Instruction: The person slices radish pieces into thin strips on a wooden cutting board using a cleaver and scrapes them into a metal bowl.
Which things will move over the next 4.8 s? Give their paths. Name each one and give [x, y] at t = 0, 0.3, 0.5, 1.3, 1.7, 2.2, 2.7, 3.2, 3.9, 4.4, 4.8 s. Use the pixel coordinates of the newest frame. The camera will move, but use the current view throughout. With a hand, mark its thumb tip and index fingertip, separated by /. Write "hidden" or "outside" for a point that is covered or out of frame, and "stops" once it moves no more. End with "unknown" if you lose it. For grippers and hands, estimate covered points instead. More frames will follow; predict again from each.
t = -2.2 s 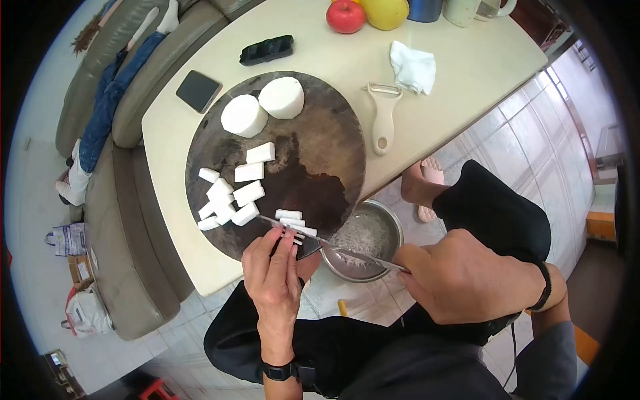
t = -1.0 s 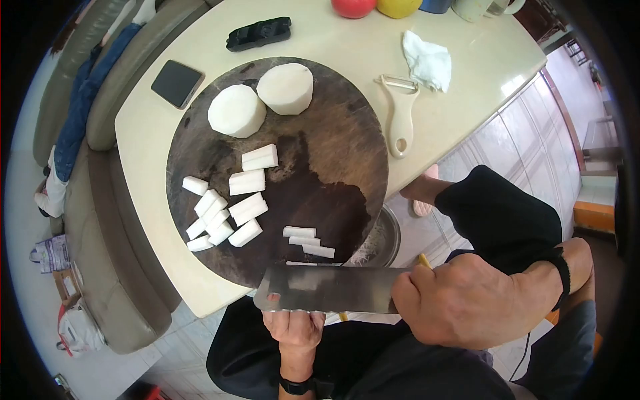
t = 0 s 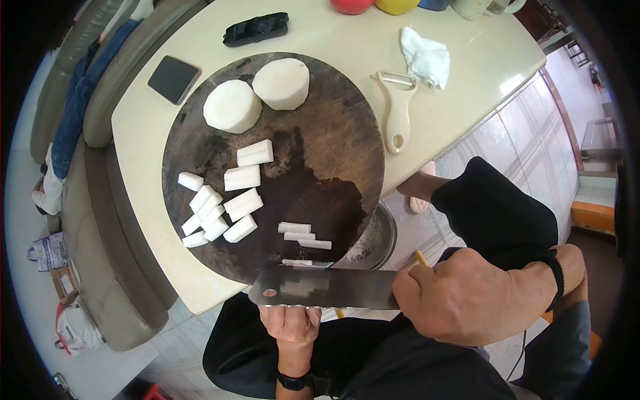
steel cleaver: [325, 288] [309, 286] [297, 283] [327, 250] [350, 248] [350, 270] [379, 249] [385, 225] [358, 262] [332, 279] [330, 286]
thin white radish slice: [297, 262] [296, 262] [292, 261] [305, 266] [276, 284] [305, 288] hidden hidden hidden hidden hidden
thin white radish slice: [315, 244] [315, 244] [315, 244] [315, 244] [315, 244] [315, 244] [315, 244] [315, 244] [303, 259] [299, 260] [295, 260]
left hand: [300, 289]/[299, 277] [309, 285]/[299, 276] [307, 285]/[300, 276] [309, 276]/[297, 266] [290, 289]/[275, 272] [278, 290]/[288, 263] [355, 298]/[364, 287] [343, 292]/[341, 282] [310, 276]/[311, 268] [307, 281]/[301, 275] [305, 285]/[297, 273]
right hand: [421, 303]/[426, 292] [405, 302]/[409, 292] [389, 301]/[393, 293] [421, 300]/[420, 278] [428, 305]/[437, 300] [421, 309]/[430, 312] [437, 291]/[452, 299] [452, 281]/[455, 276] [443, 294]/[452, 284] [430, 303]/[430, 289] [421, 303]/[429, 296]

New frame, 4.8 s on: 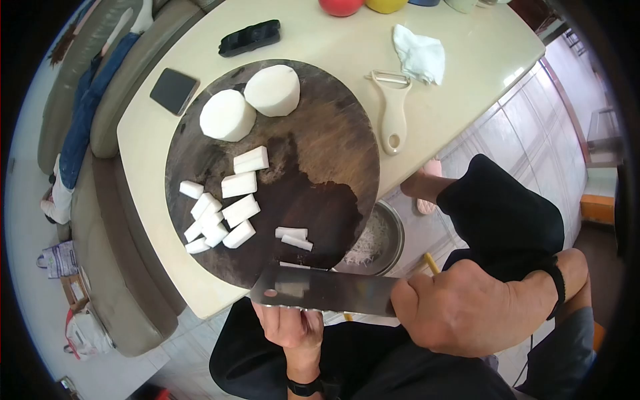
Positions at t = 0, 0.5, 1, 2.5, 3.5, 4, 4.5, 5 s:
steel cleaver: [325, 290] [307, 287] [320, 293] [307, 290] [302, 289] [292, 291] [298, 276] [351, 274]
thin white radish slice: [295, 265] [296, 263] [296, 265] [302, 268] [302, 270] [298, 267] [300, 274] [312, 272]
left hand: [304, 289]/[295, 278] [305, 291]/[295, 281] [307, 289]/[295, 279] [298, 285]/[298, 281] [302, 284]/[299, 284] [302, 286]/[299, 285] [309, 285]/[291, 283] [318, 289]/[315, 282]
right hand: [420, 308]/[427, 300] [401, 314]/[405, 298] [415, 313]/[423, 304] [408, 319]/[409, 304] [402, 315]/[396, 296] [384, 322]/[383, 307] [401, 308]/[401, 294] [446, 300]/[453, 278]

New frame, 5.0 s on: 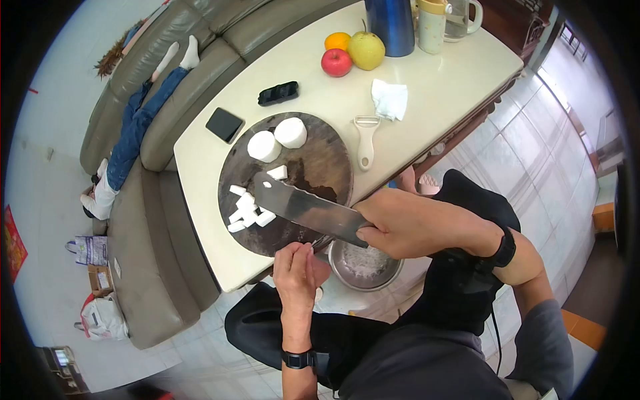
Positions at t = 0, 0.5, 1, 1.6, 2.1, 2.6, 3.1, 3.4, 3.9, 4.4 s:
steel cleaver: [312, 210] [321, 207] [325, 203] [326, 204] [327, 207] [311, 230] [311, 244] [296, 240] [303, 241] [289, 239]
thin white radish slice: [300, 222] [300, 222] [300, 222] [300, 222] [301, 222] [303, 241] stops
left hand: [311, 254]/[308, 245] [338, 266]/[336, 259] [300, 235]/[301, 229] [337, 256]/[335, 246] [302, 228]/[301, 220] [303, 248]/[301, 241] [301, 251]/[298, 237] [300, 258]/[300, 245] stops
right hand: [367, 232]/[380, 227] [382, 234]/[396, 231] [384, 228]/[395, 228] [392, 233]/[401, 230] [389, 231]/[393, 225] [379, 256]/[376, 240] [370, 264]/[372, 254] [346, 267]/[346, 252] [361, 267]/[359, 254] [345, 266]/[345, 255]

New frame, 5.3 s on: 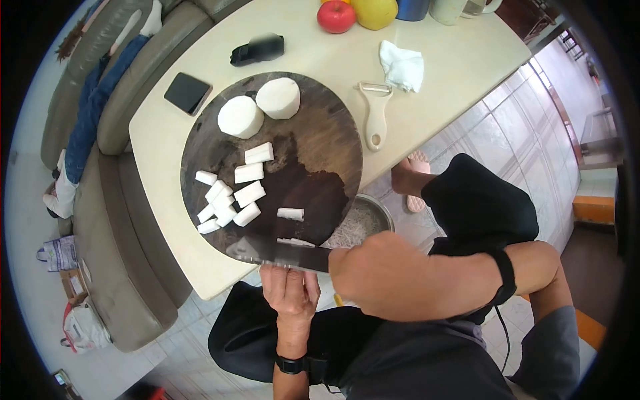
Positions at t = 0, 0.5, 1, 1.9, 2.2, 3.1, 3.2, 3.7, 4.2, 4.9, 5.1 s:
steel cleaver: [282, 253] [313, 230] [343, 256] [362, 239] [372, 224] [337, 221] [320, 225] [307, 232] [309, 242] [298, 244] [285, 241]
thin white radish slice: [296, 242] [302, 243] [306, 267] hidden hidden hidden hidden hidden hidden hidden hidden
white radish slice: [291, 213] [291, 213] [291, 213] [291, 213] [291, 213] [294, 226] [295, 222] [295, 226] stops
left hand: [303, 261]/[301, 255] [313, 258]/[298, 238] [309, 269]/[299, 257] [342, 274]/[349, 260] [334, 268]/[332, 257] [298, 250]/[298, 235] [300, 246]/[299, 228] [302, 253]/[299, 240] [303, 260]/[303, 243] stops
right hand: [358, 284]/[353, 268] [390, 267]/[393, 253] [413, 292]/[420, 300] [420, 274]/[427, 285] [428, 266]/[433, 278] [404, 250]/[407, 243] [402, 244]/[402, 234] [401, 251]/[392, 237] [394, 260]/[392, 242] [383, 258]/[378, 245] [370, 264]/[364, 248]

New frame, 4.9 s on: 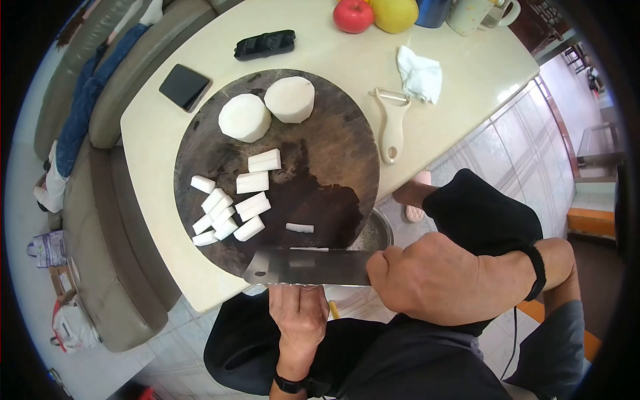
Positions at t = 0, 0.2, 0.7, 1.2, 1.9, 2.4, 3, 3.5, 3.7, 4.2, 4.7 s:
steel cleaver: [310, 267] [296, 264] [307, 268] [297, 268] [300, 268] [295, 264] [327, 237] [326, 242] [309, 242] [330, 246] [327, 238]
white radish slice: [308, 248] [304, 249] [310, 250] [306, 251] [311, 251] [303, 249] [331, 227] stops
left hand: [311, 279]/[313, 262] [311, 279]/[312, 264] [311, 280]/[313, 266] [311, 281]/[312, 270] [311, 281]/[312, 270] [309, 279]/[311, 269] [308, 252]/[304, 237] [311, 254]/[304, 240] [313, 255]/[306, 241] [312, 254]/[305, 240] [307, 256]/[302, 245]
right hand: [400, 283]/[398, 271] [387, 289]/[383, 274] [397, 287]/[396, 272] [392, 289]/[389, 274] [394, 289]/[392, 276] [385, 284]/[377, 269] [428, 268]/[428, 256] [421, 266]/[422, 258] [401, 270]/[396, 259] [426, 272]/[421, 258] [419, 273]/[414, 260]

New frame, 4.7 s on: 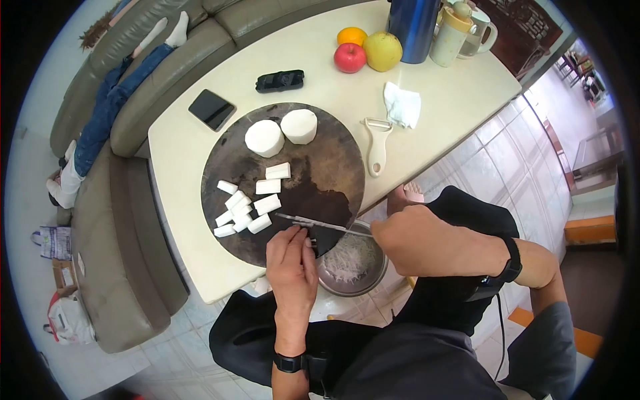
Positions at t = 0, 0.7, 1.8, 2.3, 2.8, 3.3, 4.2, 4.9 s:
steel cleaver: [324, 225] [331, 234] [344, 285] [341, 224] [340, 277] [373, 282] [420, 238] [416, 236]
white radish slice: [333, 226] [333, 226] [333, 226] [333, 226] [314, 272] [332, 288] hidden hidden
left hand: [308, 243]/[305, 233] [309, 244]/[303, 231] [274, 272]/[299, 249] [284, 281]/[294, 265] [288, 272]/[299, 262] [324, 277]/[325, 268] [345, 265]/[345, 259] [357, 268]/[356, 260]
right hand: [397, 254]/[391, 243] [406, 254]/[400, 242] [382, 315]/[392, 323] [393, 250]/[395, 243] [407, 287]/[403, 282] [409, 308]/[421, 310] [446, 273]/[446, 280] [443, 274]/[442, 280]

